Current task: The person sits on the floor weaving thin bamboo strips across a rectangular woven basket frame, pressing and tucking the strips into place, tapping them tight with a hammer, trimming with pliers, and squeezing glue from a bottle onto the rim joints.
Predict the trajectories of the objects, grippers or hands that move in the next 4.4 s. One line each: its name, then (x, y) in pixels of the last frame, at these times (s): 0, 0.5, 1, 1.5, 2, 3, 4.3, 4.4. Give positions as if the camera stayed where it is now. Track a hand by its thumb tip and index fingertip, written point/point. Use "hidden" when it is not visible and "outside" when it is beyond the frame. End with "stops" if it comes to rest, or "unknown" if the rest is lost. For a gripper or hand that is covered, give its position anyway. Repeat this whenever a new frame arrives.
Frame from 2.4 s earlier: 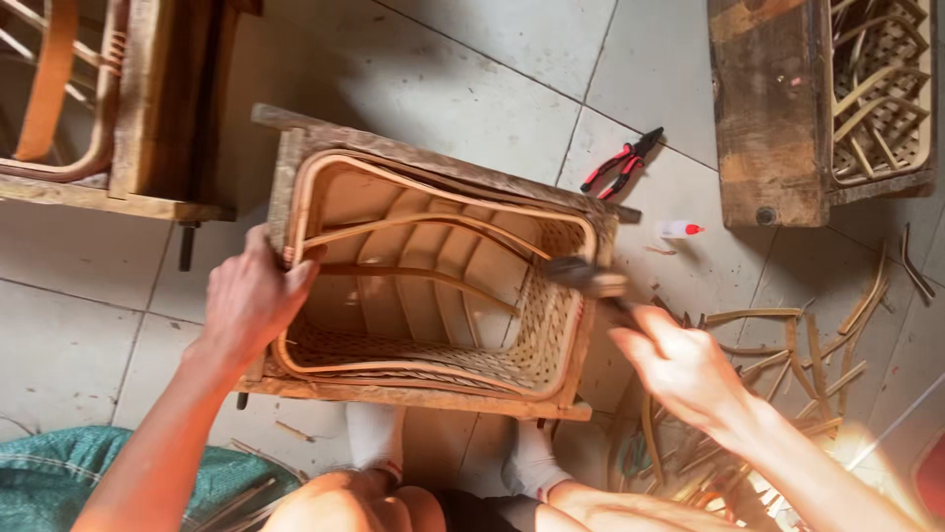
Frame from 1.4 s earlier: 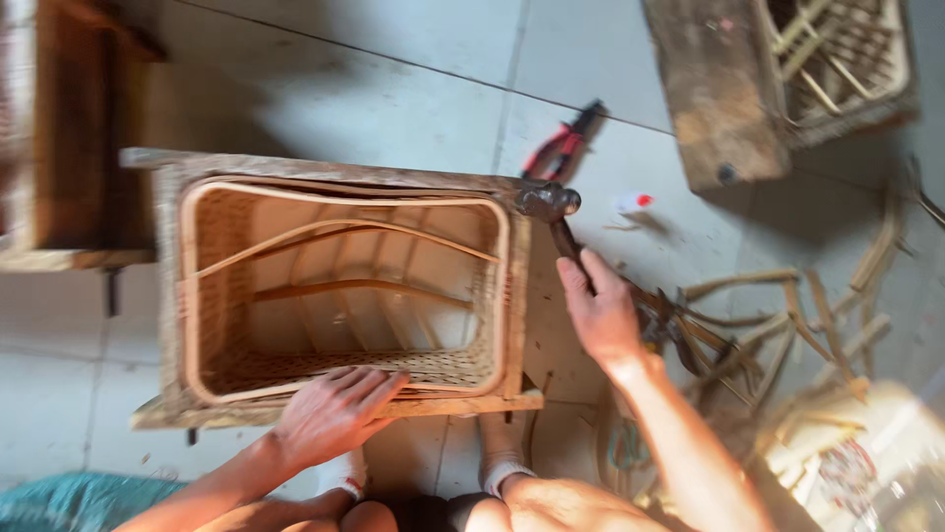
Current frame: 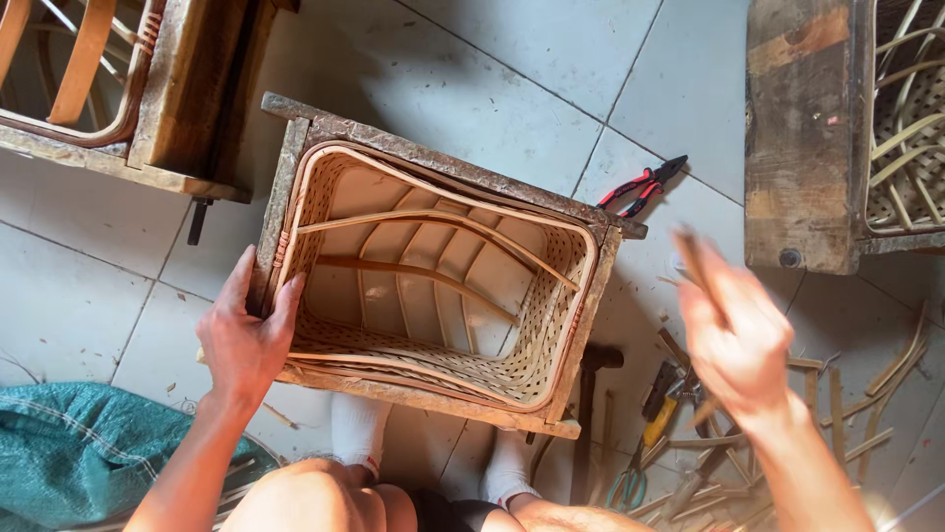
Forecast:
woven basket in wooden frame: (436, 273) (441, 273) (445, 265) (440, 255) (444, 253) (391, 278) (411, 276) (410, 275)
long pale bamboo strip: (706, 288) (431, 240) (438, 245) (453, 238) (460, 243) (429, 248) stops
long flat bamboo strip: hidden hidden hidden hidden hidden hidden (756, 362) (811, 350)
left hand: (294, 281)/(248, 249) (290, 279)/(251, 247) (299, 270)/(257, 239) (301, 269)/(289, 220) (303, 275)/(301, 231) (482, 358)/(482, 325) (401, 426)/(416, 350) (392, 412)/(414, 352)
right hand: (689, 288)/(695, 257) (334, 223)/(305, 176) (339, 241)/(313, 212) (338, 241)/(318, 222) (347, 257)/(325, 238) (570, 364)/(570, 339) (746, 380)/(765, 376) (785, 369)/(806, 371)

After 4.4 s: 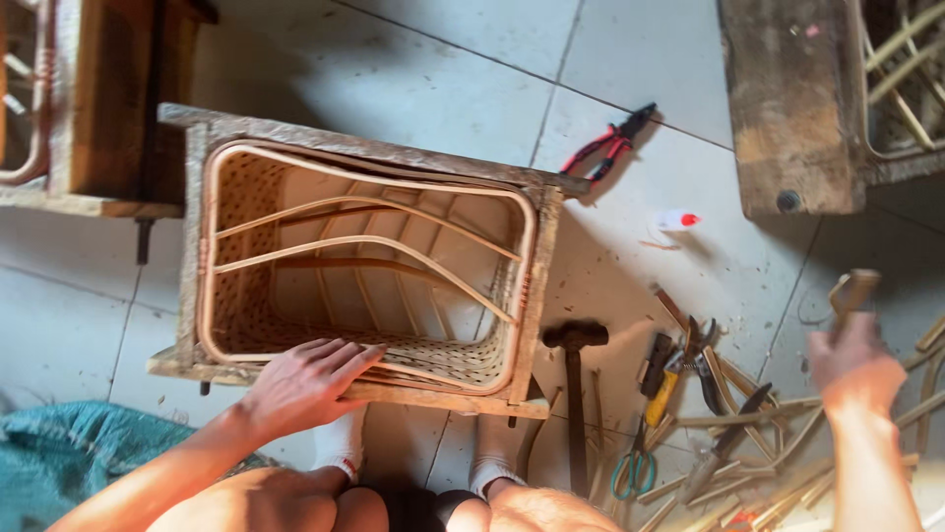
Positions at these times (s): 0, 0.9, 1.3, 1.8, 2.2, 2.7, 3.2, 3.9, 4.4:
woven basket in wooden frame: (366, 266) (377, 257) (370, 260) (393, 251) (395, 254) (383, 247) (383, 258) (360, 269) (355, 294)
long flat bamboo strip: (848, 303) (690, 335) (465, 181) (338, 249) (348, 276) (360, 278) (347, 285) (365, 305) (365, 305)
left hand: (362, 407)/(376, 345) (526, 383)/(511, 371) (441, 334)/(436, 324) (242, 298)/(190, 279) (242, 301)/(192, 282) (237, 296)/(215, 270) (228, 308)/(197, 273) (453, 206)/(412, 149) (405, 207)/(361, 163)
right hand: (814, 327)/(840, 327) (673, 306)/(684, 258) (455, 181)/(442, 104) (265, 265)/(236, 231) (282, 289)/(256, 262) (280, 292)/(261, 272) (300, 301)/(277, 257) (518, 365)/(554, 328) (546, 355)/(551, 340)

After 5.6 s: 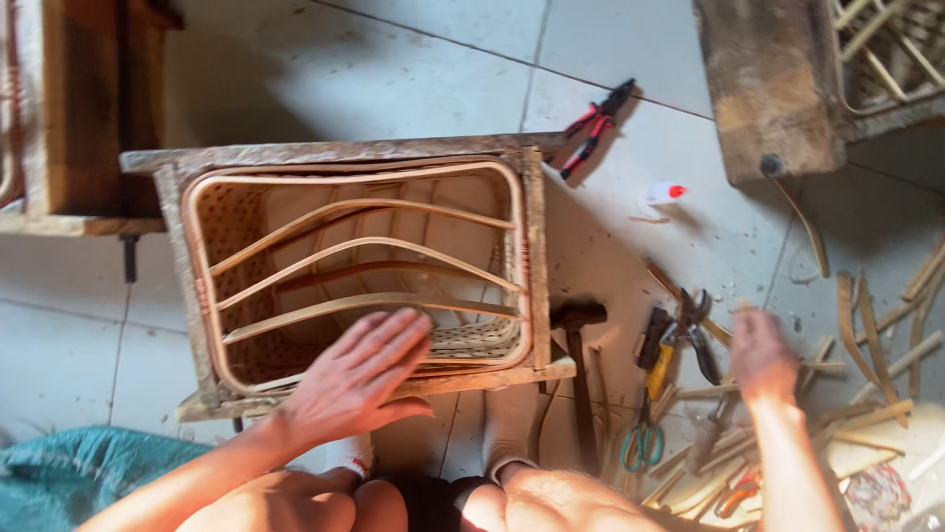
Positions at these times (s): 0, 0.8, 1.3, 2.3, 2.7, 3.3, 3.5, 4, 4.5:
woven basket in wooden frame: (359, 276) (370, 269) (376, 263) (385, 269) (364, 265) (383, 268) (379, 268) (344, 286) (352, 283)
short bent bamboo strip: (747, 313) (421, 296) (520, 229) (510, 274) (509, 269) (510, 264) (510, 269) (519, 292) (519, 292)
left hand: (427, 410)/(424, 338) (431, 391)/(435, 348) (439, 393)/(439, 350) (431, 398)/(436, 369) (459, 217)/(441, 158) (484, 183)/(440, 150) (481, 186)/(441, 139) (430, 189)/(378, 153) (341, 427)/(346, 350)
right hand: (738, 310)/(742, 304) (395, 308)/(389, 260) (534, 191)/(544, 148) (504, 218)/(513, 185) (499, 214)/(508, 183) (500, 216)/(506, 187) (484, 214)/(495, 184) (688, 394)/(698, 380) (641, 390)/(647, 381)

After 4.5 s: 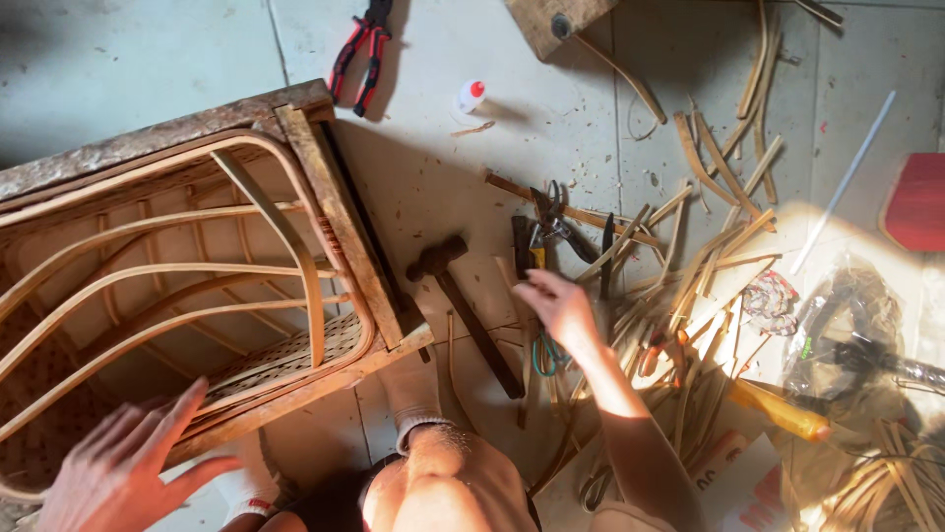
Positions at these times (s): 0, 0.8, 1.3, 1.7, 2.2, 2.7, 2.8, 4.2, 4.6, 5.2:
woven basket in wooden frame: (162, 310) (154, 308) (151, 314) (159, 311) (167, 291) (199, 264) (199, 261) (188, 276) (158, 303) (190, 295)
thin bent bamboo strip: hidden hidden (669, 261) (614, 269) (674, 182) (248, 227) (251, 228) (250, 237) (212, 213) (212, 213)
left hand: (225, 458)/(190, 383) (228, 432)/(199, 385) (231, 434)/(200, 395) (228, 431)/(197, 390) (270, 412)/(231, 370) (276, 400)/(251, 368) (274, 402)/(252, 367) (270, 406)/(244, 372) (260, 418)/(234, 387) (234, 423)/(208, 387)
right hand: (531, 289)/(536, 277) (553, 310)/(559, 312) (669, 242)/(652, 247) (595, 252)/(598, 252) (686, 130)/(703, 104) (225, 161)/(218, 110) (228, 164)/(222, 115) (198, 196)/(190, 154) (300, 396)/(258, 365) (622, 273)/(629, 275)

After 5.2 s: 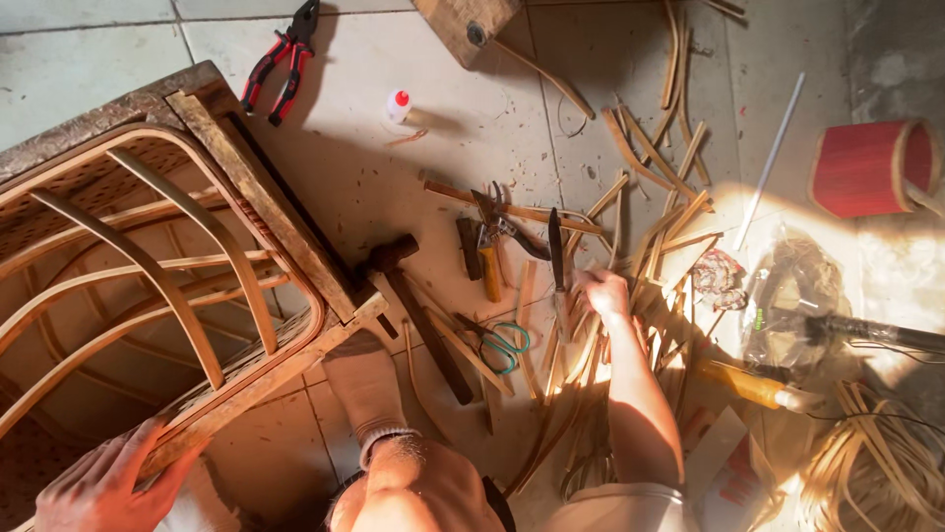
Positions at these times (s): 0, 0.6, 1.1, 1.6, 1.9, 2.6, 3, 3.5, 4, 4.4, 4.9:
woven basket in wooden frame: (125, 325) (135, 297) (184, 277) (190, 276) (151, 281) (102, 319) (92, 327) (123, 308) (142, 277) (138, 280) (130, 280)
flat bent bamboo strip: (598, 296) (355, 238) (173, 258) (166, 257) (171, 259) (203, 152) hidden hidden hidden hidden hidden
knife with wooden handle: (558, 278) hidden hidden hidden hidden hidden hidden (559, 229) (54, 114) outside outside
left hand: (184, 454)/(152, 419) (246, 395)/(209, 376) (263, 390)/(229, 377) (267, 403)/(229, 394) (22, 198)/outside (19, 233)/outside outside outside (17, 206)/outside (22, 200)/outside (25, 213)/outside
right hand: (574, 261)/(581, 263) (345, 195)/(334, 142) (101, 186)/(72, 140) (89, 207)/(68, 165) (88, 212)/(72, 178) (215, 176)/(214, 117) (502, 237)/(507, 224) (542, 222)/(550, 233) (99, 133)/(71, 111) (14, 95)/(34, 98) (30, 89)/(46, 87)

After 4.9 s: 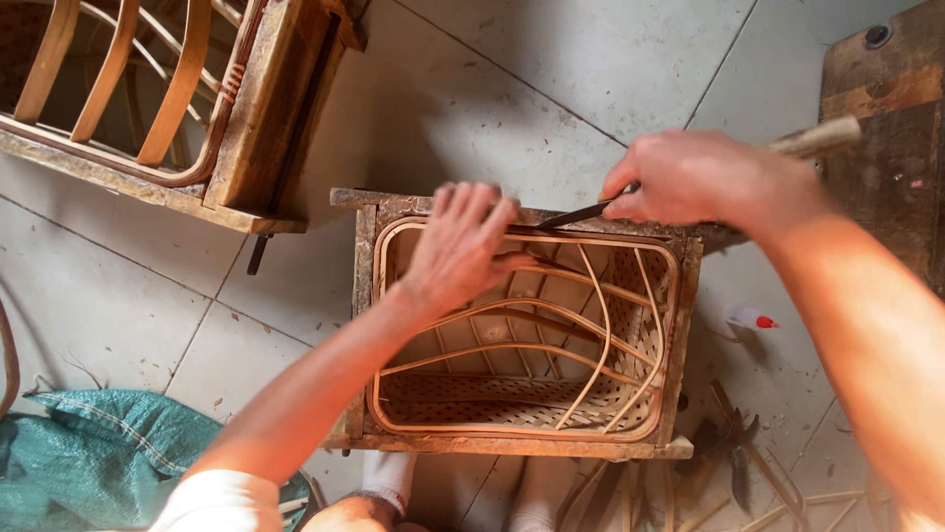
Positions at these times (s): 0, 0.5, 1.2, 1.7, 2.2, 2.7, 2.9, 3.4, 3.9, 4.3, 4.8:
woven basket in wooden frame: (523, 325) (515, 331) (471, 324) (468, 324) (508, 325) (517, 326) (525, 330) (514, 327) (481, 340) (444, 304) (518, 320)
knife with wooden handle: (694, 180) (829, 250) outside outside outside outside outside outside outside outside hidden
wide bent bamboo strip: hidden hidden hidden (814, 514) (636, 367) (576, 346) (572, 339) (565, 349) (606, 378) stops
broad flat bamboo strip: hidden hidden (750, 463) (750, 463) (750, 463) (750, 463) (750, 463) (750, 463) (750, 463) (714, 447) (789, 393)
left hand: (529, 256)/(508, 193) (517, 247)/(470, 198) (426, 436)/(444, 381) (437, 459)/(455, 403) (464, 448)/(470, 415) (475, 459)/(484, 415) (496, 355)/(502, 326) (495, 237)/(544, 225) (434, 327)/(452, 288) (371, 438)/(380, 396) (435, 452)/(442, 418)
right hand: (617, 212)/(611, 205) (685, 240)/(688, 244) outside (814, 476)/(806, 462) (634, 317)/(656, 281) (565, 293)/(580, 258) (553, 284)/(565, 249) (544, 287)/(549, 256) (761, 415)/(769, 394) (793, 468)/(805, 479) (803, 390)/(843, 378)

